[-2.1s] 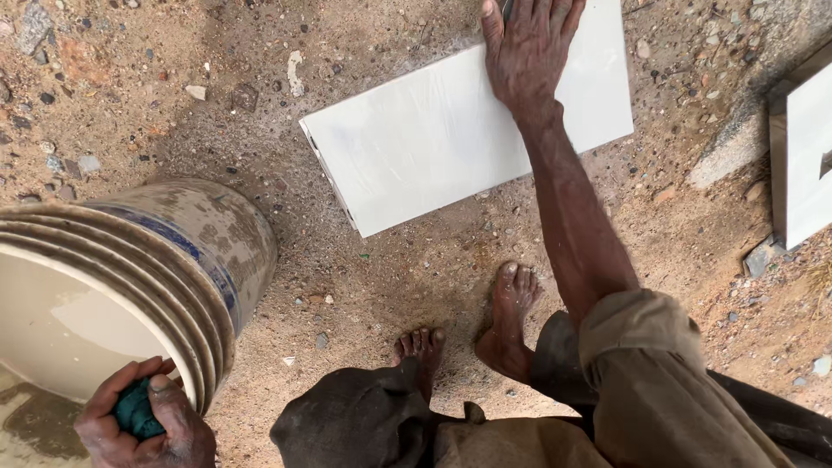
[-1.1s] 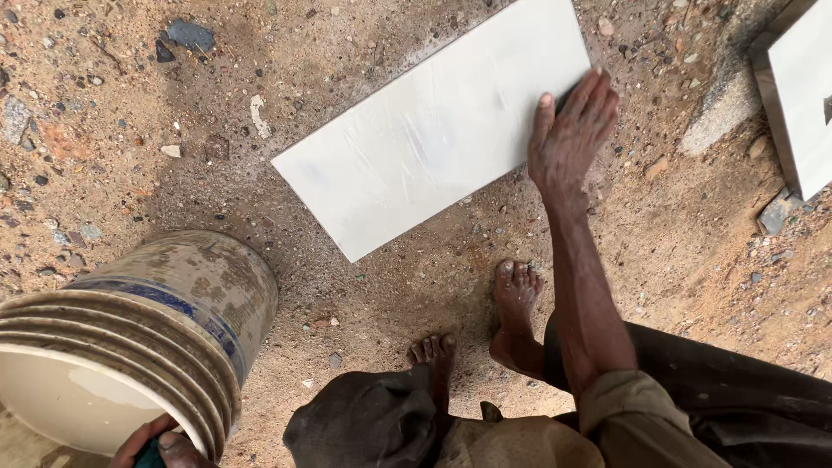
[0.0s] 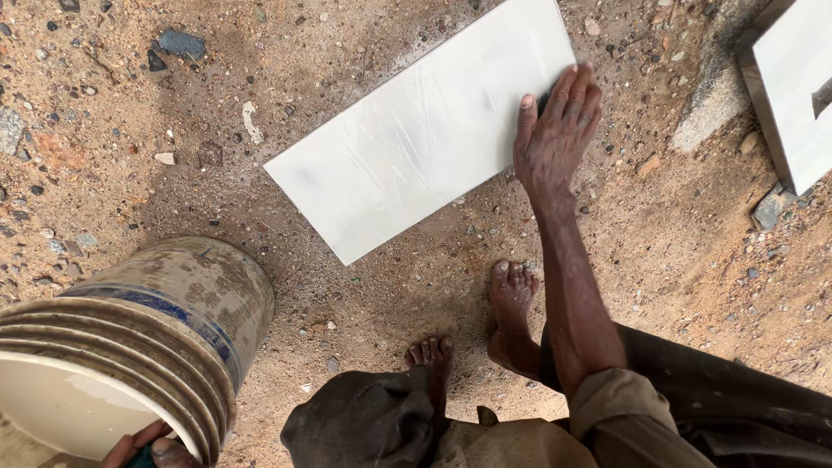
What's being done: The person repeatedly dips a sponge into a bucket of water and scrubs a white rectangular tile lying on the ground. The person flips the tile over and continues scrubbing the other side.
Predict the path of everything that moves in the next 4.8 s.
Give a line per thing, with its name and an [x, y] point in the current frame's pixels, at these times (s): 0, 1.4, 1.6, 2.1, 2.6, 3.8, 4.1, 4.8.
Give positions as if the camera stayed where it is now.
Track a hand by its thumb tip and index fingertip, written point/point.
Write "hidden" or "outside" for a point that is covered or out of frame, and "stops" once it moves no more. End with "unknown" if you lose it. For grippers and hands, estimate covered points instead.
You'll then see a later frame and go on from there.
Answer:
green cloth wad: [143, 459] [187, 459] [192, 456] [191, 461] outside outside outside [191, 416]
gray sandpaper piece: hidden [482, 39] [387, 98] [449, 100] [516, 102] [525, 133] [442, 189] [453, 154]
left hand: [148, 412]/[141, 393] [194, 424]/[172, 428] [200, 422]/[185, 426] [201, 428]/[188, 434] [189, 439]/[170, 438] [159, 464]/[139, 459] [159, 439]/[146, 443] [193, 408]/[181, 394]
right hand: [517, 69]/[565, 32] [421, 96]/[445, 34] [380, 121]/[391, 61] [424, 84]/[456, 28] [450, 157]/[483, 104] [503, 167]/[537, 127] [438, 222]/[461, 176] [466, 222]/[420, 203]

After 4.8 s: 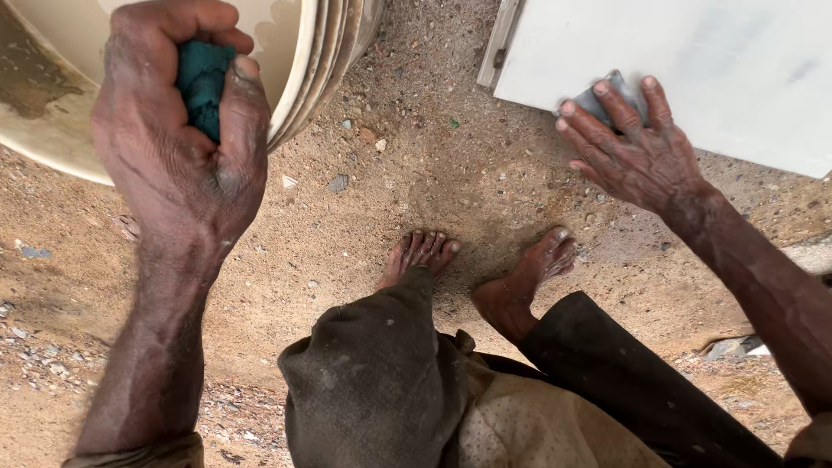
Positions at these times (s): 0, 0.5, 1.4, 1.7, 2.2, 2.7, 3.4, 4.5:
green cloth wad: [204, 86] [256, 55] [295, 45] [292, 45] [284, 50] [288, 46] [313, 37] [290, 50]
gray sandpaper piece: [608, 99] [558, 67] [572, 21] [579, 0] outside outside outside outside
left hand: [211, 79]/[214, 45] [261, 57]/[247, 36] [303, 56]/[267, 11] [302, 50]/outside [305, 55]/outside [297, 55]/outside [321, 55]/outside [285, 45]/outside
right hand: [545, 169]/[528, 114] [544, 150]/[538, 91] [534, 48]/outside [532, 65]/outside [533, 35]/outside [554, 30]/outside outside [521, 46]/outside

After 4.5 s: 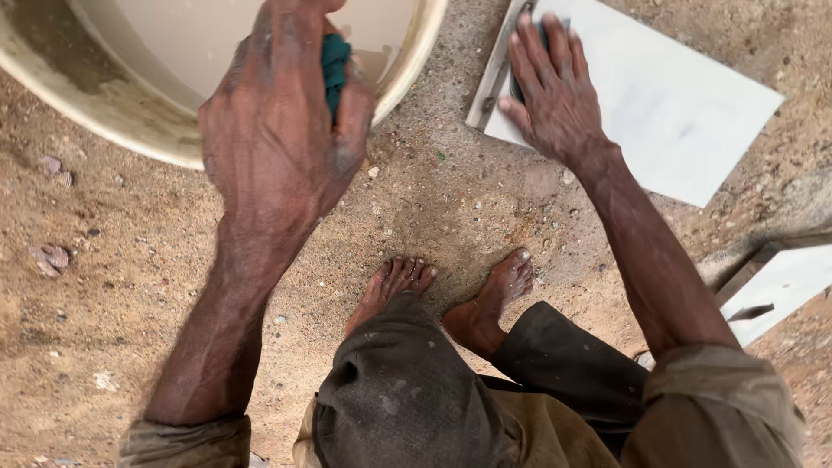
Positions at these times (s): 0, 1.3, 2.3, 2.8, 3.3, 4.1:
green cloth wad: [334, 70] [219, 78] [181, 72] [224, 85] [197, 69] [173, 38]
gray sandpaper piece: [536, 49] [633, 162] [592, 92] [497, 30] [574, 95] [672, 179]
left hand: [327, 66]/[313, 8] [255, 69]/[237, 31] [220, 63]/[205, 38] [257, 62]/[247, 29] [220, 60]/[221, 26] [187, 64]/[206, 28]
right hand: [488, 100]/[500, 38] [577, 142]/[623, 130] [540, 107]/[589, 77] [422, 91]/[448, 26] [620, 64]/[655, 40] [641, 167]/[687, 171]

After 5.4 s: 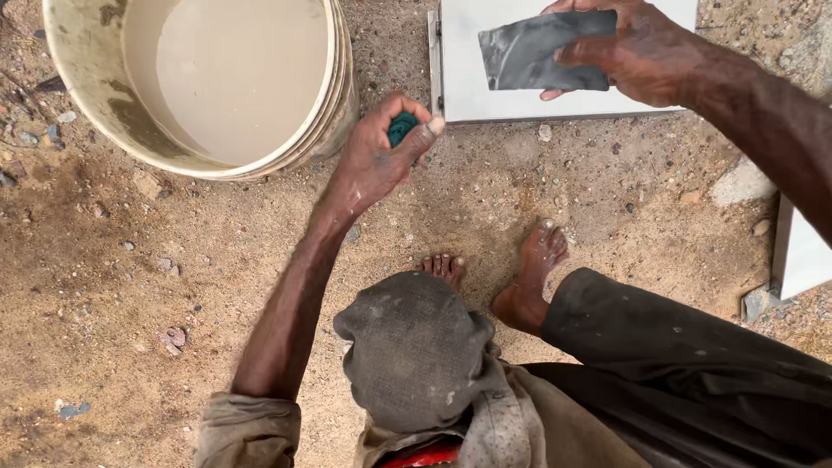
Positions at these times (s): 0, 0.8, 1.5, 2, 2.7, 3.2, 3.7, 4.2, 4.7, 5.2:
white rectangular metal panel: [562, 55] [562, 55] [562, 55] [567, 46] [575, 33] [559, 71] [573, 54] [583, 66] [595, 62] [593, 63]
green cloth wad: [402, 127] [499, 85] [528, 45] [522, 66] [514, 90] outside [550, 31] [614, 74] [541, 42] [471, 33]
gray sandpaper piece: [546, 52] [389, 26] [416, 65] [473, 45] [462, 80] [462, 79] [475, 66] [436, 93] [429, 93] [418, 97]
left hand: [434, 132]/[425, 132] [388, 23]/[397, 34] [415, 59]/[421, 80] [444, 9]/[482, 28] [458, 77]/[472, 90] [467, 64]/[491, 96] [485, 71]/[495, 78] [453, 105]/[449, 106] [448, 108]/[427, 99] [440, 109]/[419, 103]
right hand: [555, 66]/[542, 36] [498, 88]/[494, 68] [540, 30]/outside [298, 40]/[299, 27] [537, 115]/[494, 114] outside [577, 31]/[540, 16] [615, 77]/[619, 43] [541, 65]/[530, 23] [471, 58]/[458, 22]

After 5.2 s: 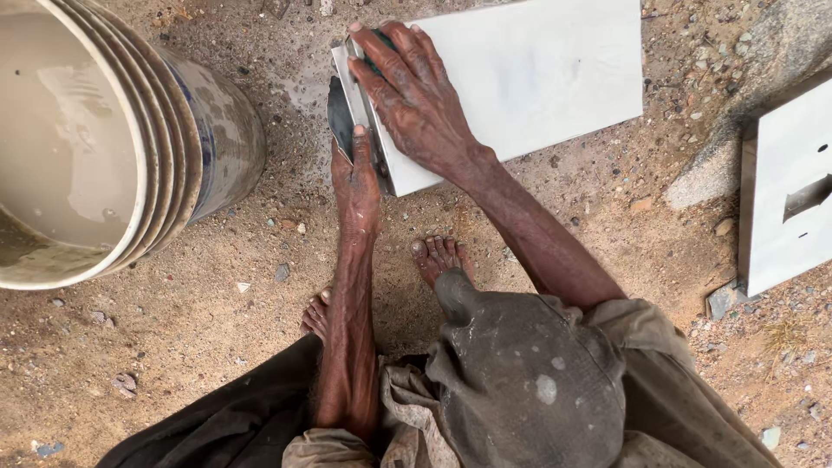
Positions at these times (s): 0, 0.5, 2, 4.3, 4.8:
white rectangular metal panel: [501, 86] [496, 88] [491, 90] [462, 187] [476, 185]
green cloth wad: [377, 49] [586, 42] [623, 34] hidden hidden
gray sandpaper piece: [341, 117] [340, 117] [328, 121] [444, 93] [461, 109]
left hand: [361, 132]/[348, 118] [359, 128]/[339, 118] [345, 121]/[325, 118] [452, 59]/[443, 36] [481, 73]/[453, 29]
right hand: [385, 75]/[356, 42] outside/[571, 6] [616, 18]/outside unknown

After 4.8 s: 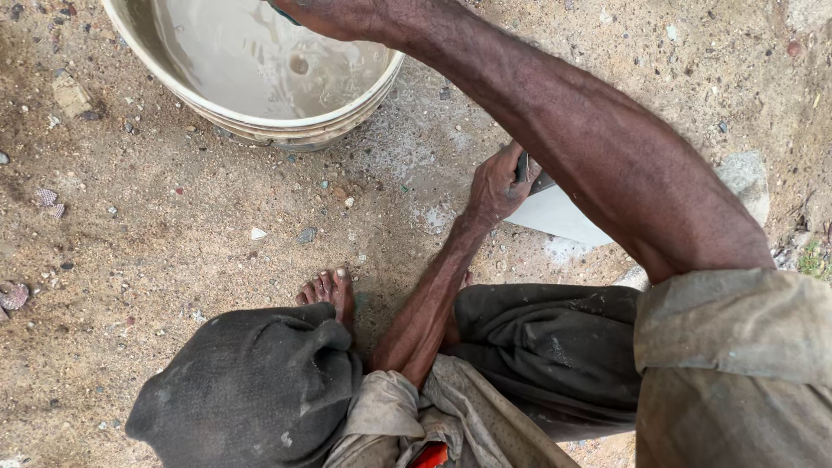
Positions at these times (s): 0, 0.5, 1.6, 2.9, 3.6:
white rectangular metal panel: [559, 211] [586, 193] [566, 204] [506, 184] [499, 171]
green cloth wad: hidden hidden [675, 189] [600, 224] [550, 272]
gray sandpaper piece: [525, 166] [521, 141] [443, 157] [379, 134] [382, 118]
left hand: [554, 148]/[547, 113] [522, 150]/[516, 144] [461, 153]/[453, 132] [426, 154]/[405, 120] [403, 139]/[372, 132]

